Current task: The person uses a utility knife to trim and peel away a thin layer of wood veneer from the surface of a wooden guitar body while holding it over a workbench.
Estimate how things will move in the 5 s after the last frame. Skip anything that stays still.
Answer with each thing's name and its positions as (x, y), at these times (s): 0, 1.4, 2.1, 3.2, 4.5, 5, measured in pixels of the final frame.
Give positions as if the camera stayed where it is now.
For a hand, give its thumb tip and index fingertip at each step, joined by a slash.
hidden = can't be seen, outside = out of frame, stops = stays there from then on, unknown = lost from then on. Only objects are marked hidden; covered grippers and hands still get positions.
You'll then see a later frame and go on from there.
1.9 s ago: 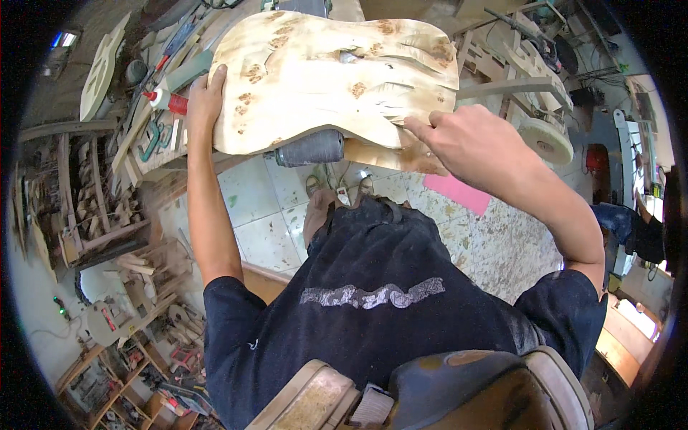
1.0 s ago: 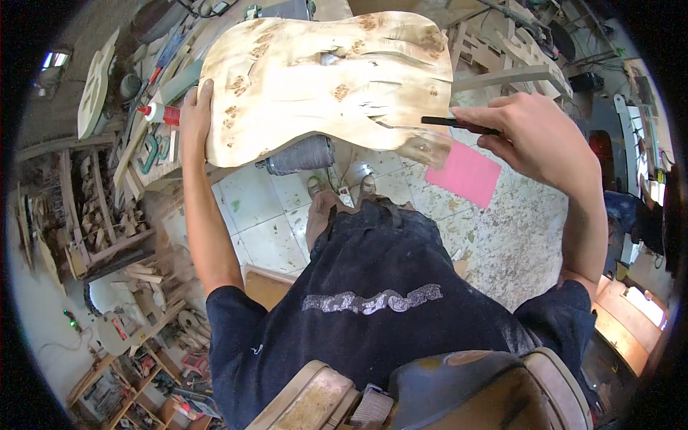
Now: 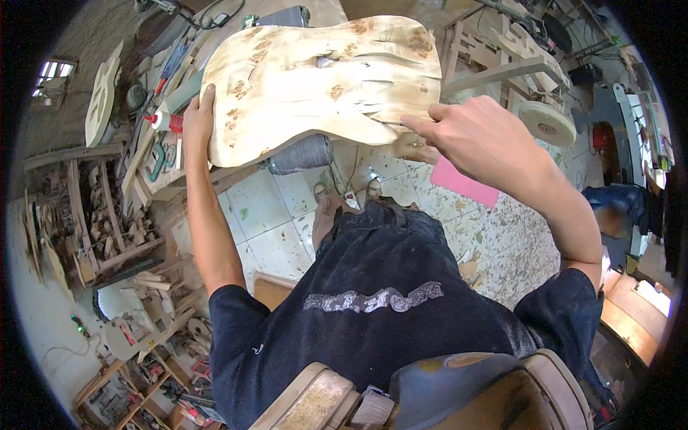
veneered wooden guitar body: (317, 87) (313, 88) (306, 90) stops
red and black utility knife: (419, 129) (427, 141) (429, 144) (421, 129) (415, 151) (406, 164)
right hand: (443, 137)/(423, 119) (439, 164)/(433, 141) (446, 164)/(435, 134) (448, 148)/(436, 134) (419, 182)/(424, 146) (401, 185)/(412, 155)

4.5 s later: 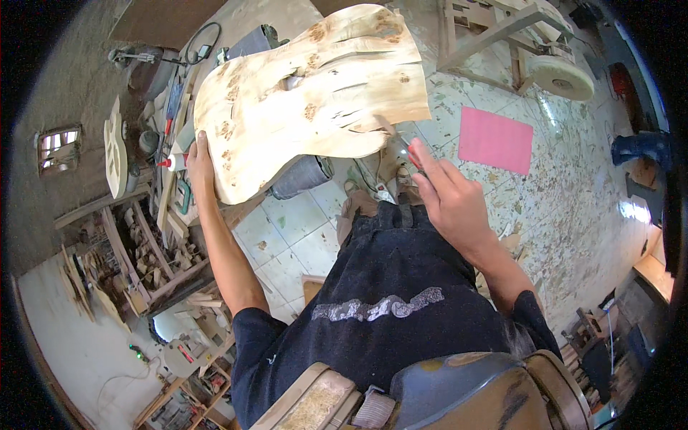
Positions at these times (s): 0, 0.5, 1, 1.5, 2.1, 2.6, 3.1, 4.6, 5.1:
red and black utility knife: (409, 152) (405, 165) (414, 141) (448, 118) (363, 71) (362, 74) (390, 65) (320, 63) (333, 55)
right hand: (419, 183)/(416, 145) (402, 190)/(410, 154) (428, 163)/(412, 132) (457, 140)/(440, 108) (383, 67)/(354, 64) (383, 70)/(355, 64) (419, 67)/(390, 56) (339, 79)/(339, 77) (345, 71)/(343, 65)

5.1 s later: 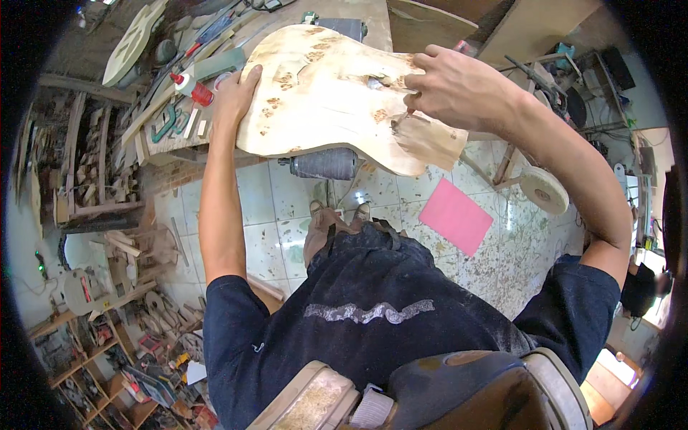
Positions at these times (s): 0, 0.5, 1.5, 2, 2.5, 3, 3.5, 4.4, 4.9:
red and black utility knife: (428, 88) (425, 102) (424, 120) (418, 129) (429, 136) (431, 133) (422, 152) (514, 174) (452, 110)
left hand: (260, 67)/(248, 74) (261, 66)/(249, 72) (260, 66)/(248, 73) (266, 66)/(253, 76) (267, 68)/(255, 77) (268, 67)/(254, 77) (268, 67)/(253, 76) (263, 49)/(252, 54) (340, 86)/(305, 54)
right hand: (429, 105)/(428, 99) (436, 106)/(432, 101) (440, 130)/(448, 126) (424, 136)/(440, 139) (443, 152)/(448, 146) (425, 138)/(444, 145) (438, 166)/(440, 164) (515, 190)/(515, 172) (468, 126)/(462, 109)

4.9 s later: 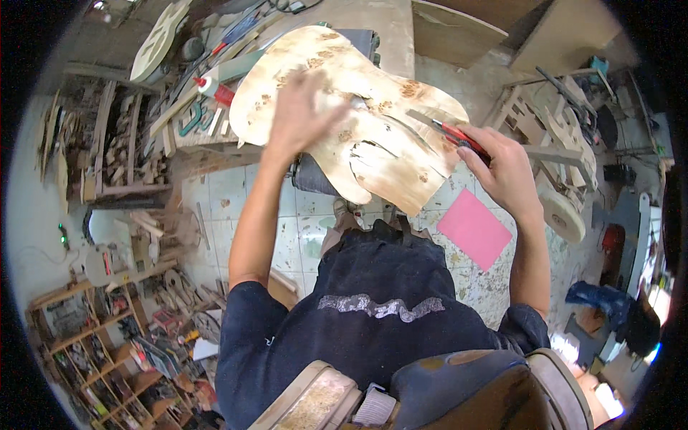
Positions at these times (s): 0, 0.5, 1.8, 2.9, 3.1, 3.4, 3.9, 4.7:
red and black utility knife: (451, 133) (437, 127) (392, 95) (394, 93) (393, 94) (394, 93) (407, 75) (404, 111)
left hand: (343, 102)/(312, 68) (372, 125)/(357, 85) (346, 122)/(352, 92) stops
right hand: (466, 152)/(463, 132) (448, 144)/(444, 125) (418, 77)/(389, 82) (419, 84)/(397, 85) (420, 79)/(395, 80) (418, 79)/(399, 80) (431, 72)/(426, 63) (429, 117)/(428, 107)

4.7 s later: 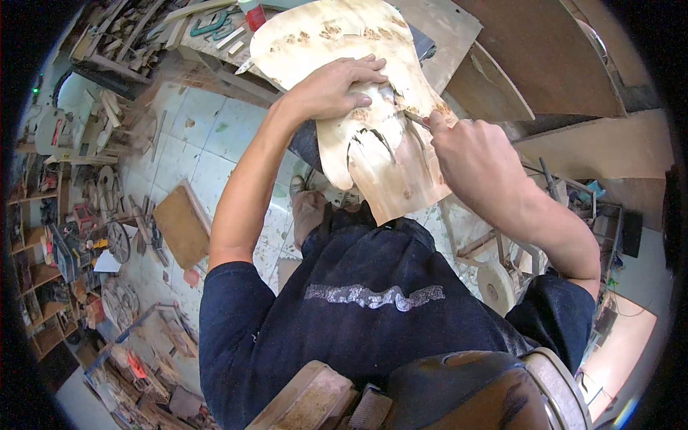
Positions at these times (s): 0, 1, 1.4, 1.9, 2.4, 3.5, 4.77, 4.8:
veneered wooden guitar body: (355, 86) (357, 82) (358, 84) (367, 88) (371, 88) (380, 88) (361, 86) (362, 86)
red and black utility knife: (430, 125) (413, 162) (414, 174) (421, 196) (487, 233) (476, 233) (472, 130) (472, 130)
left hand: (364, 99)/(385, 77) (367, 105)/(387, 81) (367, 105)/(385, 82) (367, 105)/(388, 88) (390, 153)/(397, 133) (404, 152)/(416, 127) (434, 94)/(414, 83) (434, 93)/(415, 82)
right hand: (450, 144)/(453, 135) (429, 195)/(435, 167) (434, 211)/(437, 181) (432, 225)/(435, 191) (459, 231)/(468, 234) (461, 242)/(462, 242) (490, 149)/(471, 121) (490, 148)/(471, 120)

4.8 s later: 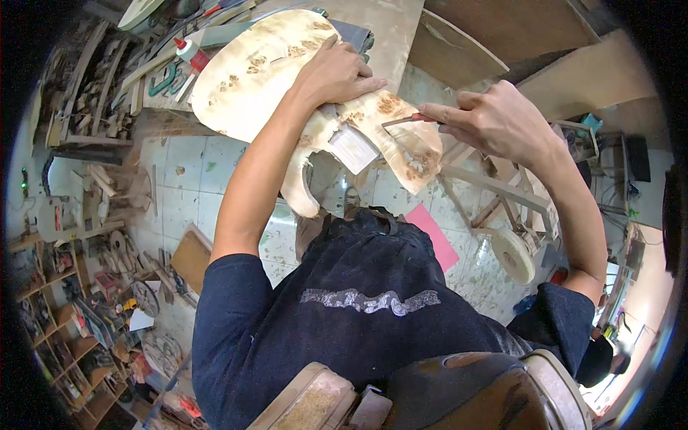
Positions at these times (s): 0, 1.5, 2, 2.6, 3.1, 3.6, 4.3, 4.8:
red and black utility knife: (424, 117) (456, 151) (459, 148) (459, 145) (460, 143) (433, 121) (439, 134) (434, 134)
right hand: (449, 130)/(418, 108) (479, 165)/(468, 148) (478, 161)/(461, 141) (480, 154)/(470, 134) (474, 157)/(468, 141) (464, 126)/(452, 112) (465, 142)/(454, 126) (458, 147)/(451, 130)

